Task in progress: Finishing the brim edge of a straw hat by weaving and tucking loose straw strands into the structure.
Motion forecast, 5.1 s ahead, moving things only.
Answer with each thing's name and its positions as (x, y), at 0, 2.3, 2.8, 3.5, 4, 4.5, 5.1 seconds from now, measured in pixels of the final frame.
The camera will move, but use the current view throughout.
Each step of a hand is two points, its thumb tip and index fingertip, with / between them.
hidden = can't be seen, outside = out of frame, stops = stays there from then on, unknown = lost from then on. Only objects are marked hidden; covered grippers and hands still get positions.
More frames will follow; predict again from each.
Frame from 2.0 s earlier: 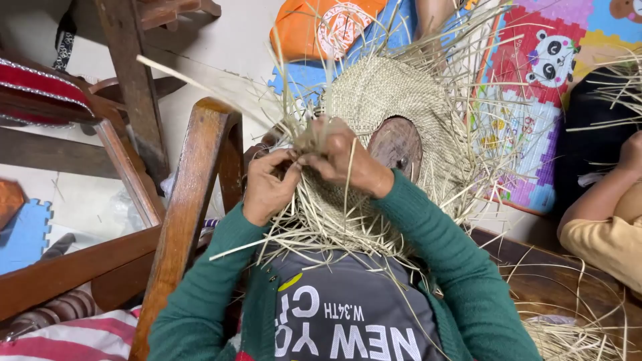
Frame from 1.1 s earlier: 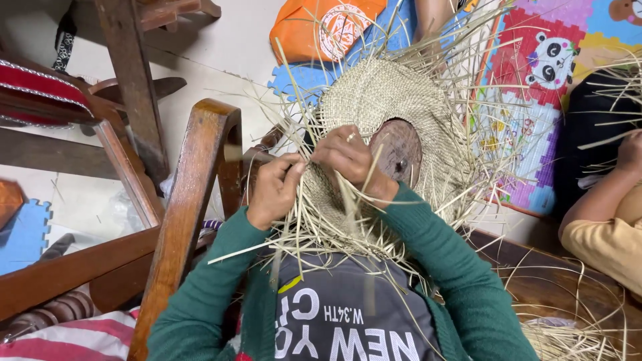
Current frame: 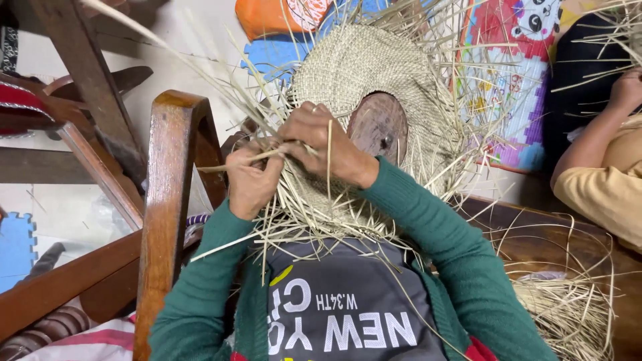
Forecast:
woven straw hat on wooden form: (369, 125) (388, 136) (391, 141) (367, 133) stops
right hand: (275, 146)/(281, 138) (312, 190)/(307, 180) (313, 186)/(309, 182) (313, 204)/(303, 186) (305, 169)/(305, 158) (305, 167)/(302, 162) (310, 167)/(310, 160)

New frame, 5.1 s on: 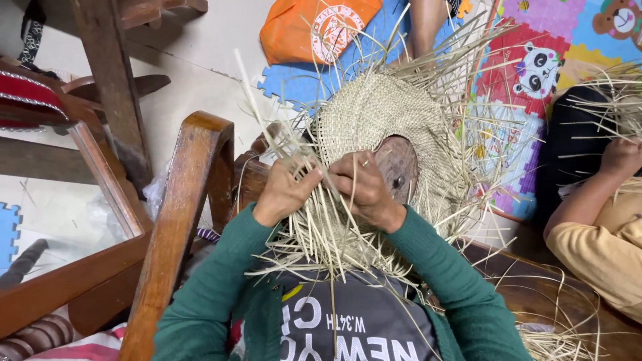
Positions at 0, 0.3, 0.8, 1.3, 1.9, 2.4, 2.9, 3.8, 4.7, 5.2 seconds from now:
woven straw hat on wooden form: (381, 165) (380, 165) (381, 163) (382, 167) (382, 165) (388, 163) (392, 176) (388, 176) (410, 203) (411, 207)
left hand: (318, 171)/(319, 176) (314, 176)/(317, 182) (314, 176)/(317, 179) (325, 162)/(307, 165) (328, 165)/(312, 172) (327, 173)/(307, 164) (315, 166)/(308, 172) (329, 177)/(307, 191) (345, 198)/(310, 166) (348, 198)/(309, 164)
right hand: (327, 188)/(326, 180) (332, 170)/(332, 164) (327, 172)/(331, 186) (403, 170)/(410, 156) (327, 167)/(325, 166) (321, 168)/(328, 160) (317, 248)/(302, 222) (372, 143)/(369, 147) (442, 336)/(440, 337) (428, 331)/(428, 331)

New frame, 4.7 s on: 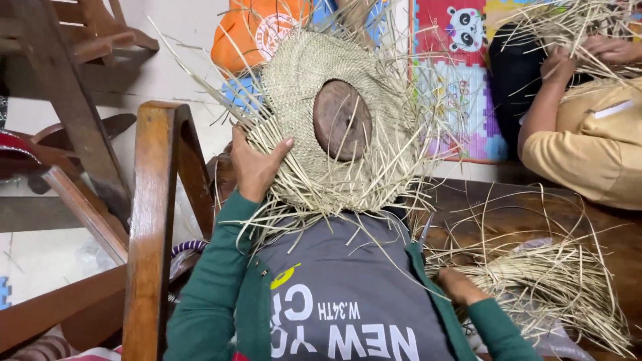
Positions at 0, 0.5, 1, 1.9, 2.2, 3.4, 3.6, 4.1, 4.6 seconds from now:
long straw strand: hidden hidden hidden hidden (381, 239) (299, 132) (315, 145) (359, 181) (428, 218)
left hand: (290, 145)/(251, 125) (292, 144)/(251, 125) (294, 143)/(257, 125) (270, 145)/(243, 124) (374, 239)/(401, 217) (32, 149)/(41, 145) (86, 167)/(86, 146) (326, 237)/(334, 238) (273, 281)/(312, 286)
right hand: (441, 285)/(439, 287) (427, 286)/(428, 287) (429, 281)/(432, 287) (417, 264)/(421, 269) (386, 257)/(380, 256) (548, 127)/(544, 128) (472, 146)/(460, 137) (404, 114)/(396, 115) (487, 49)/(486, 47)

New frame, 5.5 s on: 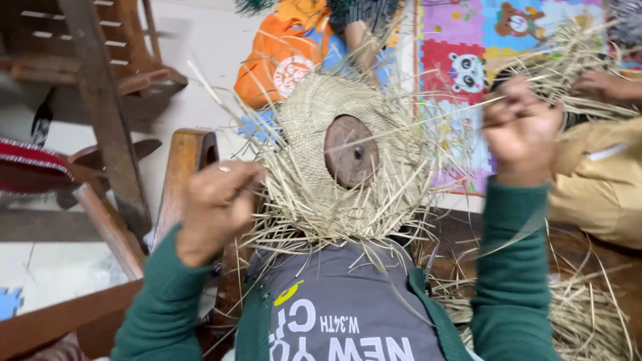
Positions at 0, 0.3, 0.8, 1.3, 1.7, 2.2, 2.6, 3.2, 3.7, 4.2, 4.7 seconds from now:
woven straw hat on wooden form: (346, 155) (346, 155) (346, 155) (325, 161) (319, 163) (321, 163) stops
long straw strand: (401, 127) (388, 61) (327, 131) (305, 180) (310, 213) (288, 191) (294, 201) (323, 194) (330, 199) hidden hidden
left hand: (253, 182)/(265, 171) (213, 165)/(221, 157) (188, 154)/(197, 151) (253, 171)/(248, 183) (252, 167)/(247, 179) (228, 181)/(231, 183) (242, 176)/(241, 180) (257, 171)/(246, 192) (258, 173)/(259, 180) (266, 174)/(254, 176) (264, 168)/(259, 173)
right hand: (559, 88)/(528, 82) (460, 77)/(461, 64) (320, 109)/(311, 120) (267, 143)/(264, 156) (266, 204)/(264, 212) (256, 182)/(255, 181) (256, 176)/(252, 178) (279, 180)/(273, 161) (268, 177)/(260, 168) (268, 167)/(265, 170) (265, 152)/(262, 151)

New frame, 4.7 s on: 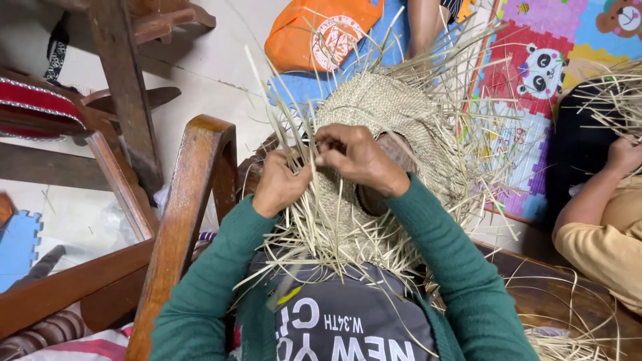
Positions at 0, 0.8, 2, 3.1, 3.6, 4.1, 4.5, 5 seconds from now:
woven straw hat on wooden form: (380, 166) (377, 165) (378, 169) (390, 169) (390, 169) (385, 173) (383, 162) (393, 170)
long straw strand: hidden hidden (444, 339) (450, 311) (420, 281) (394, 173) (381, 211) (368, 226)
left hand: (314, 163)/(307, 165) (314, 163)/(315, 168) (311, 160)/(301, 179) (358, 251)/(365, 243) (289, 201)/(298, 207) (293, 171)/(284, 151) (276, 151)/(292, 163) (297, 175)/(301, 185)
right hand: (320, 148)/(317, 146) (325, 158)/(333, 150) (351, 320)/(350, 315) (384, 243)/(378, 238) (393, 236)/(387, 242) (358, 143)/(360, 137) (330, 171)/(321, 157) (318, 186)/(309, 178)

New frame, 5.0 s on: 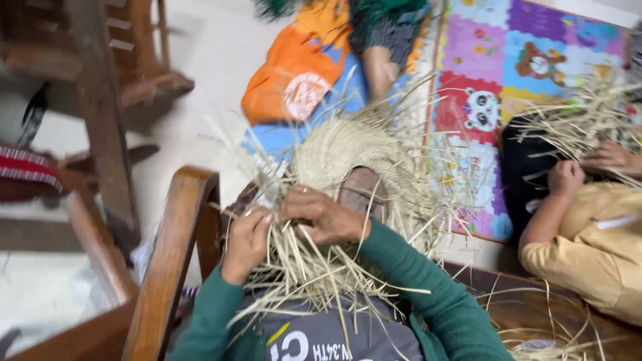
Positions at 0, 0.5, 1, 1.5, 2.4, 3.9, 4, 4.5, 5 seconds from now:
woven straw hat on wooden form: (357, 201) (359, 202) (361, 199) (361, 200) (349, 195) (353, 198) (350, 197) (344, 196) (343, 196)
left hand: (269, 214)/(274, 224) (265, 220)/(273, 217) (268, 222)/(274, 213) (267, 219)/(273, 209) (269, 210)/(274, 216) (276, 208)/(276, 216) (276, 211)/(277, 215) (277, 207)/(278, 209) (276, 209)/(280, 208)
right hand: (290, 222)/(281, 216) (287, 212)/(283, 204) (277, 217)/(268, 223) (271, 208)/(272, 203) (279, 221)/(276, 216) (290, 225)/(277, 212) (296, 226)/(280, 205) (285, 204)/(281, 206) (282, 189)/(277, 196)

